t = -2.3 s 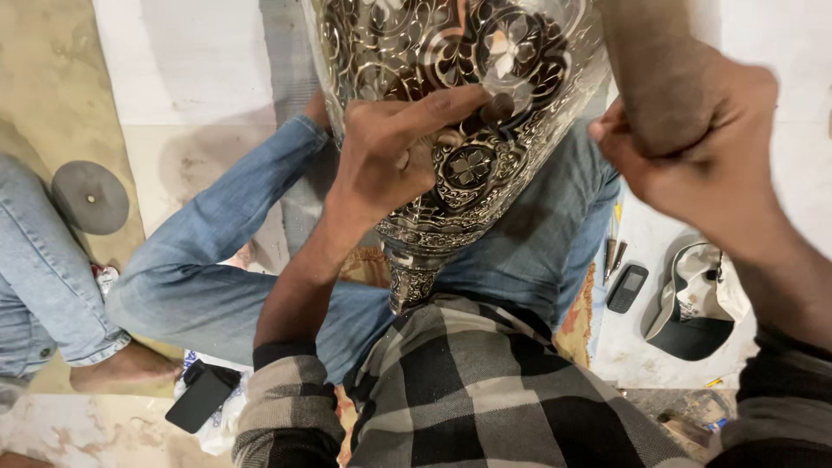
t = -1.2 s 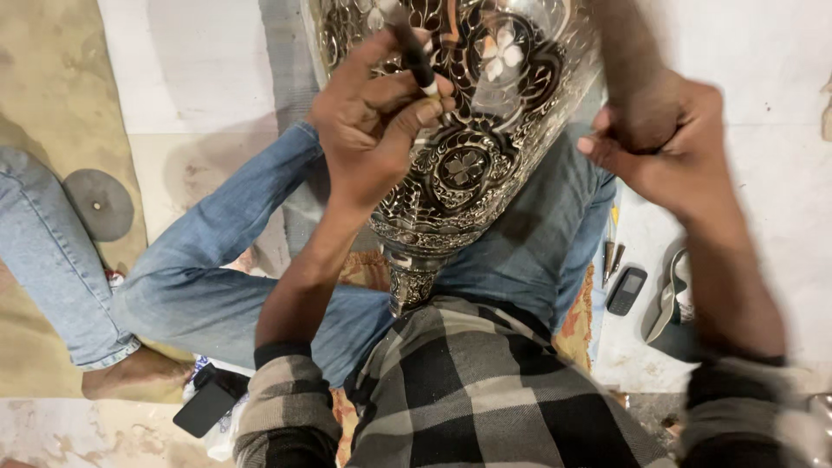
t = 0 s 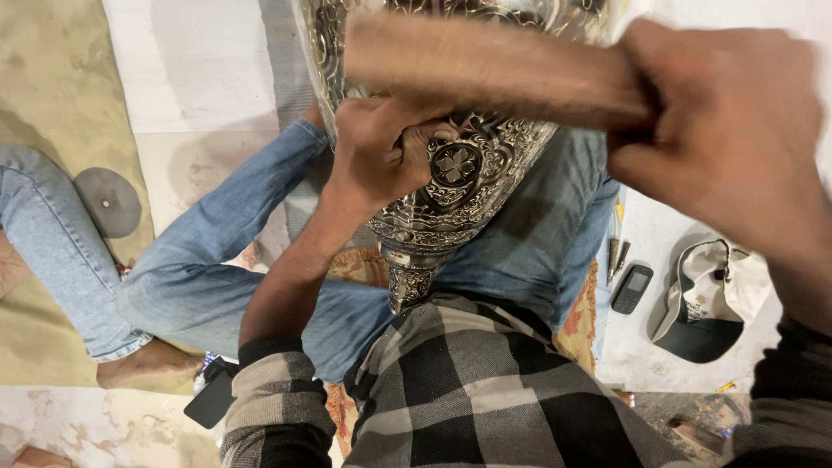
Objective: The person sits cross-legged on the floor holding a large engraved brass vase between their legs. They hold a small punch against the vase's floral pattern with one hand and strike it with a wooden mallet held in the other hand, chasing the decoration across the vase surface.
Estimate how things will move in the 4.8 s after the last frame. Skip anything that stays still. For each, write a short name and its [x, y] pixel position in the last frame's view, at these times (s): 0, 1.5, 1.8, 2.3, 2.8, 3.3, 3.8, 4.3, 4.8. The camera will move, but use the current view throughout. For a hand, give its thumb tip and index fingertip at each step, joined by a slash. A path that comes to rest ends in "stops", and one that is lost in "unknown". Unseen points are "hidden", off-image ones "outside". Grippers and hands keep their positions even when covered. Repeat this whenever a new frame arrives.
wooden mallet stick: [501, 72] [559, 96] [614, 113] [615, 120] [723, 105] [621, 128] [626, 126] [614, 192] [608, 191]
small dark metal punch: hidden hidden [489, 123] [502, 127] [508, 126] [509, 123] [453, 87] [378, 59] [310, 33]
left hand: [407, 118]/[450, 94] [416, 126]/[477, 100] [428, 127]/[483, 96] [434, 127]/[493, 108] [438, 118]/[505, 107] [449, 108]/[513, 100] [450, 98]/[459, 107] [344, 37]/[358, 23] [366, 63]/[363, 31]
right hand: [616, 137]/[635, 98] [625, 155]/[639, 134] [649, 170]/[663, 150] [646, 185]/[655, 164] [624, 162]/[647, 165] [651, 156]/[670, 172] [647, 183]/[656, 177] [573, 186]/[572, 182] [567, 185]/[568, 183]

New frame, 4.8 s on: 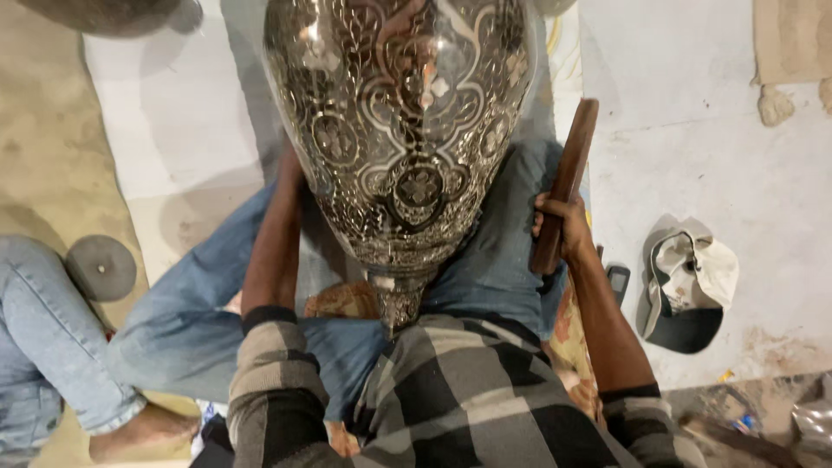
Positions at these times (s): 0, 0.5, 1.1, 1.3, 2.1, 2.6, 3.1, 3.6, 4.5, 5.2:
wooden mallet stick: [567, 182] [580, 190] [532, 167] [524, 170] [522, 125] [541, 117] [646, 96] [557, 118] [611, 177] [658, 192]
small dark metal punch: [256, 69] [199, 57] [431, 95] [418, 93] [456, 121] [441, 126] [455, 124] [460, 129] [472, 142] [485, 145]
left hand: [323, 97]/[318, 69] [233, 67]/[220, 29] [408, 113]/[439, 84] [396, 113]/[428, 83] [399, 123]/[450, 99] [419, 129]/[447, 96] [409, 126]/[453, 104] [404, 130]/[460, 109] [411, 137]/[481, 115] [416, 135]/[492, 120]
right hand: [527, 182]/[528, 180] [527, 205]/[542, 192] [494, 229]/[508, 210] [503, 231]/[516, 220] [521, 195]/[541, 189] [597, 155]/[605, 149] [573, 163]/[588, 169] [580, 163]/[589, 154] [549, 191]/[564, 211] [569, 187]/[597, 191]

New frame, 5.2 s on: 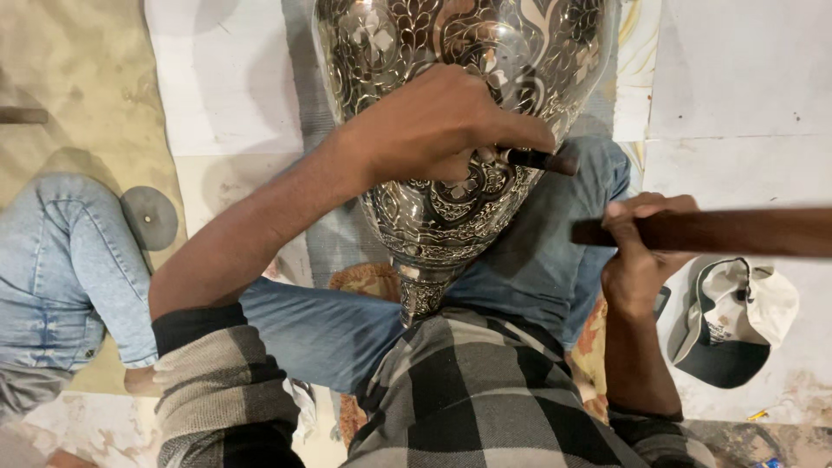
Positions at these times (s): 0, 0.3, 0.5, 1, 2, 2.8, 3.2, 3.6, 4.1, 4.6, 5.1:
wooden mallet stick: [722, 231] [618, 185] [700, 211] [618, 179] [720, 206] [705, 221] [685, 231] [665, 215] [687, 238] [716, 252] [690, 287]
small dark metal punch: [533, 159] [530, 150] [529, 150] [540, 141] [536, 149] [545, 167] [551, 177] [554, 178] [558, 186] [575, 185] [568, 191]
left hand: [461, 138]/[546, 133] [465, 144]/[553, 124] [466, 148]/[547, 128] [471, 140]/[558, 124] [472, 129]/[555, 124] [498, 151]/[558, 148] [505, 159]/[565, 159] [515, 155]/[572, 160] [516, 160]/[579, 171] [542, 161]/[592, 171] [524, 167]/[582, 176]
right hand: [619, 210]/[650, 219] [602, 218]/[616, 223] [603, 214]/[618, 217] [563, 221]/[582, 217] [614, 209]/[642, 212] [598, 229]/[625, 228] [589, 229]/[617, 234] [588, 224]/[601, 229] [592, 230]/[605, 236] [600, 243]/[627, 246] [604, 241]/[626, 253]

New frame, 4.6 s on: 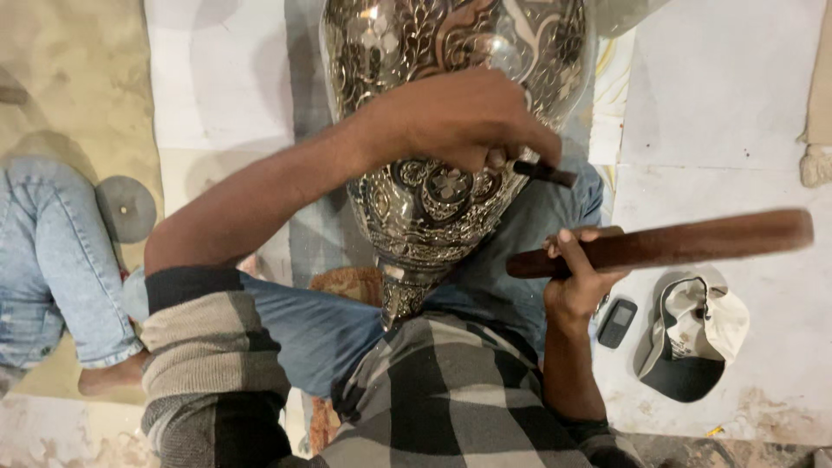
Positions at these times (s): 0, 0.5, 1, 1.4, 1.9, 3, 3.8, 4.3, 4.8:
wooden mallet stick: [670, 243] [646, 276] [655, 278] [598, 218] [570, 186] [479, 119] [518, 110] [480, 146] [529, 140]
small dark metal punch: [541, 172] [534, 177] [532, 179] [537, 157] [449, 151] [461, 172] [473, 169] [477, 173] [481, 176]
left hand: [511, 149]/[557, 158] [493, 153]/[547, 162] [488, 155]/[539, 166] [494, 145]/[539, 148] [440, 167]/[444, 139] [420, 188]/[452, 159] [421, 192]/[460, 151] [420, 193]/[467, 154] [431, 182]/[471, 159]
right hand: [564, 235]/[589, 238] [567, 232]/[588, 243] [579, 235]/[598, 246] [552, 232]/[562, 236] [506, 237]/[524, 234] [573, 215]/[581, 190] [569, 201]/[592, 181] [577, 214]/[587, 182] [575, 224]/[591, 203]

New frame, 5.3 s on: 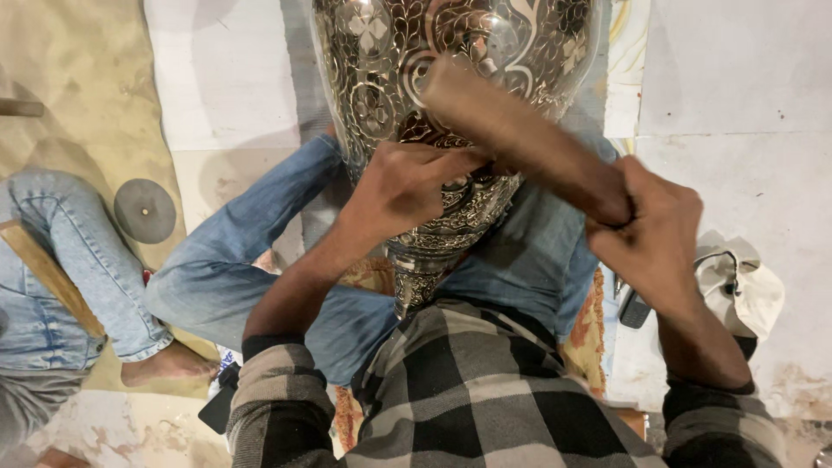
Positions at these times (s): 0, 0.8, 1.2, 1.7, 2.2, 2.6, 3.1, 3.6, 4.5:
wooden mallet stick: [526, 140] [642, 92] [478, 126] [603, 105] [457, 141] [407, 191] [338, 224] [405, 209] [396, 199]
small dark metal punch: [489, 169] [475, 169] [435, 165] [382, 160] [410, 188] hidden hidden hidden hidden
left hand: [436, 171]/[480, 149] [425, 176]/[461, 137] [428, 173]/[465, 131] [416, 160]/[393, 134] [431, 179]/[416, 166] [434, 203]/[411, 174] [374, 218]/[420, 170] [427, 230]/[417, 179] [432, 205]/[438, 168]
right hand: [594, 218]/[603, 190] [576, 188]/[594, 180] [596, 190]/[607, 156] [536, 199]/[551, 184] [560, 197]/[553, 162] [564, 205]/[535, 147] [500, 192]/[508, 157] [502, 186]/[543, 175] [517, 191]/[535, 158]

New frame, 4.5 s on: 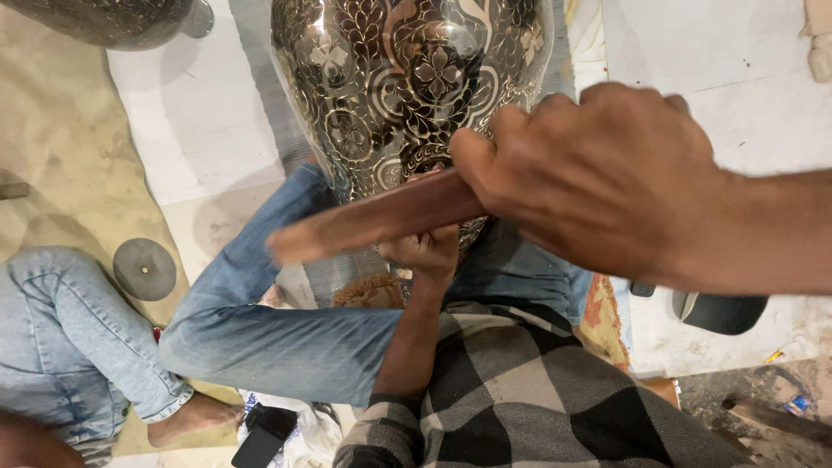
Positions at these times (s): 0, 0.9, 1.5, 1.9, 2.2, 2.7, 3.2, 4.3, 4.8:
wooden mallet stick: [390, 214] [356, 245] [385, 189] [259, 274] [370, 191] [304, 229] [327, 231] [280, 248] [258, 260]
left hand: [426, 213]/[426, 175] [429, 222]/[431, 185] [421, 206]/[409, 191] [420, 200]/[406, 196] [397, 195]/[384, 198] [407, 211]/[390, 200] [410, 202]/[401, 197] [403, 199]/[379, 181] [404, 214]/[386, 186]
right hand: [510, 183]/[522, 147] [502, 180]/[511, 155] [524, 155]/[524, 123] [469, 178]/[473, 154] [532, 177]/[513, 140] [514, 187]/[490, 147] [447, 168]/[478, 147] [417, 194]/[441, 168] [417, 190]/[436, 161]

